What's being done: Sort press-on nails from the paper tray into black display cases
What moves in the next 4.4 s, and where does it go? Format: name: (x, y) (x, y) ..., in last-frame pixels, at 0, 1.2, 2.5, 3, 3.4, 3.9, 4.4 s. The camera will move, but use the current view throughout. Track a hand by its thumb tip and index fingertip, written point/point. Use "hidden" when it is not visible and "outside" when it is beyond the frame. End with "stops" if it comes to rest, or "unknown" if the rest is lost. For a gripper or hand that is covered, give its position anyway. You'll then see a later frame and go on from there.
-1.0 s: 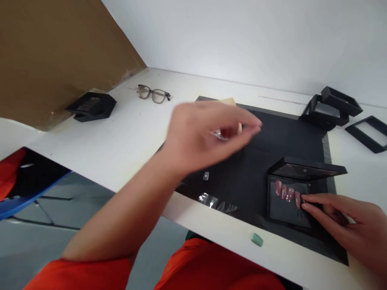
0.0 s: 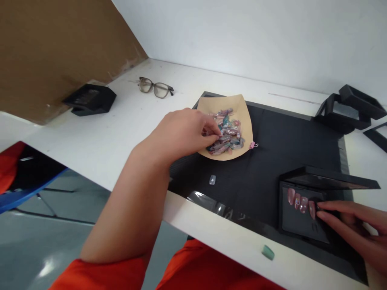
wide pink glitter press-on nail: hidden (276, 197) (306, 233) hidden hidden hidden (290, 226)
left hand: (213, 137)/(215, 139) (273, 188)/(278, 200) (281, 235)/(282, 248) unknown
right hand: (323, 220)/(315, 213) (322, 210)/(327, 229) (320, 220)/(313, 219) (321, 222)/(312, 218) stops

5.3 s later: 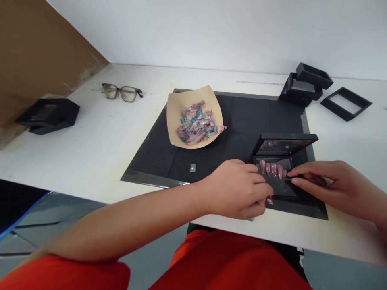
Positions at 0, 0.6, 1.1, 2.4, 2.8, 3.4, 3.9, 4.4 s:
left hand: (260, 192)/(264, 195) (268, 197)/(262, 198) (265, 194)/(265, 202) (268, 188)/(278, 198) (269, 189)/(276, 198) (269, 190)/(269, 193) (272, 195)/(266, 193) (265, 187)/(262, 190)

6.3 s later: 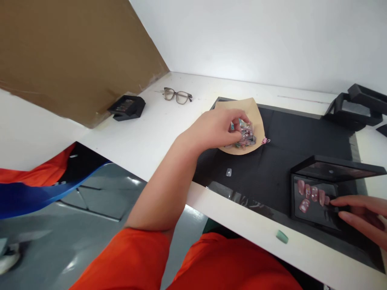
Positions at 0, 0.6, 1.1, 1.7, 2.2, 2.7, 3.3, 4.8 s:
left hand: (236, 135)/(245, 124) (239, 131)/(248, 122) (238, 140)/(247, 131) (240, 140)/(244, 144) (246, 132)/(245, 137) (252, 131)/(252, 139) (262, 137)/(269, 143) (309, 176)/(288, 198)

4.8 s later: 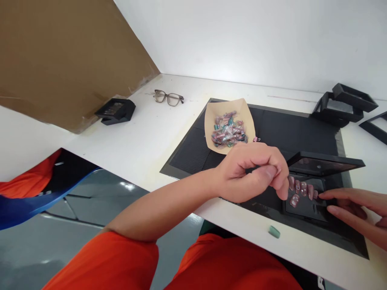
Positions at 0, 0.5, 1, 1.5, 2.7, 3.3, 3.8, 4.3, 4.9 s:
pink press-on nail with orange and white accent: hidden hidden hidden (362, 228) (358, 247) (382, 285) (374, 274) (338, 234) (315, 208)
left hand: (290, 171)/(273, 194) (294, 178)/(293, 194) outside (360, 231)/(374, 272) (355, 249)/(368, 280) outside outside outside outside
right hand: (327, 208)/(316, 200) (329, 209)/(316, 198) (333, 208)/(319, 203) (365, 234)/(343, 210) (377, 258)/(350, 213) outside/(365, 252) outside/(373, 277) unknown

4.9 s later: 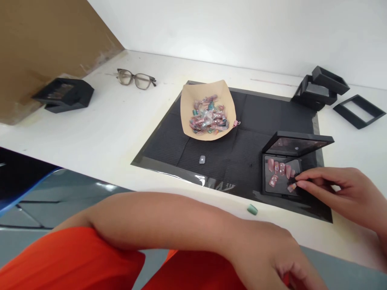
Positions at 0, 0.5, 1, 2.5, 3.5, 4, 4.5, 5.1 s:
pink press-on nail with orange and white accent: (292, 187) (289, 187) (290, 186) hidden (280, 186) stops
left hand: outside outside (278, 201)/(247, 196) (287, 180)/(263, 180) (195, 119)/(213, 99) (197, 126)/(219, 107) (207, 113)/(223, 88) (200, 121)/(215, 105)
right hand: (298, 185)/(296, 189) (294, 189)/(288, 188) (301, 190)/(287, 199) (286, 185)/(273, 184) unknown

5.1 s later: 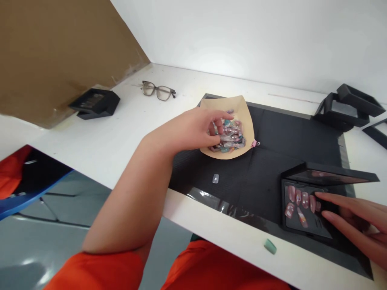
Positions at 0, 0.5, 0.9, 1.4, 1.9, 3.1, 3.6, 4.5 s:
left hand: (217, 137)/(232, 120) (215, 142)/(219, 144) (216, 140)/(217, 141) (217, 137)/(222, 136) (230, 124)/(241, 116) outside outside outside
right hand: (331, 216)/(313, 200) (332, 215)/(310, 199) (332, 217)/(312, 200) (331, 217)/(310, 199) (330, 217)/(311, 199) (346, 232)/(320, 209) (345, 260)/(319, 216) outside/(322, 241)

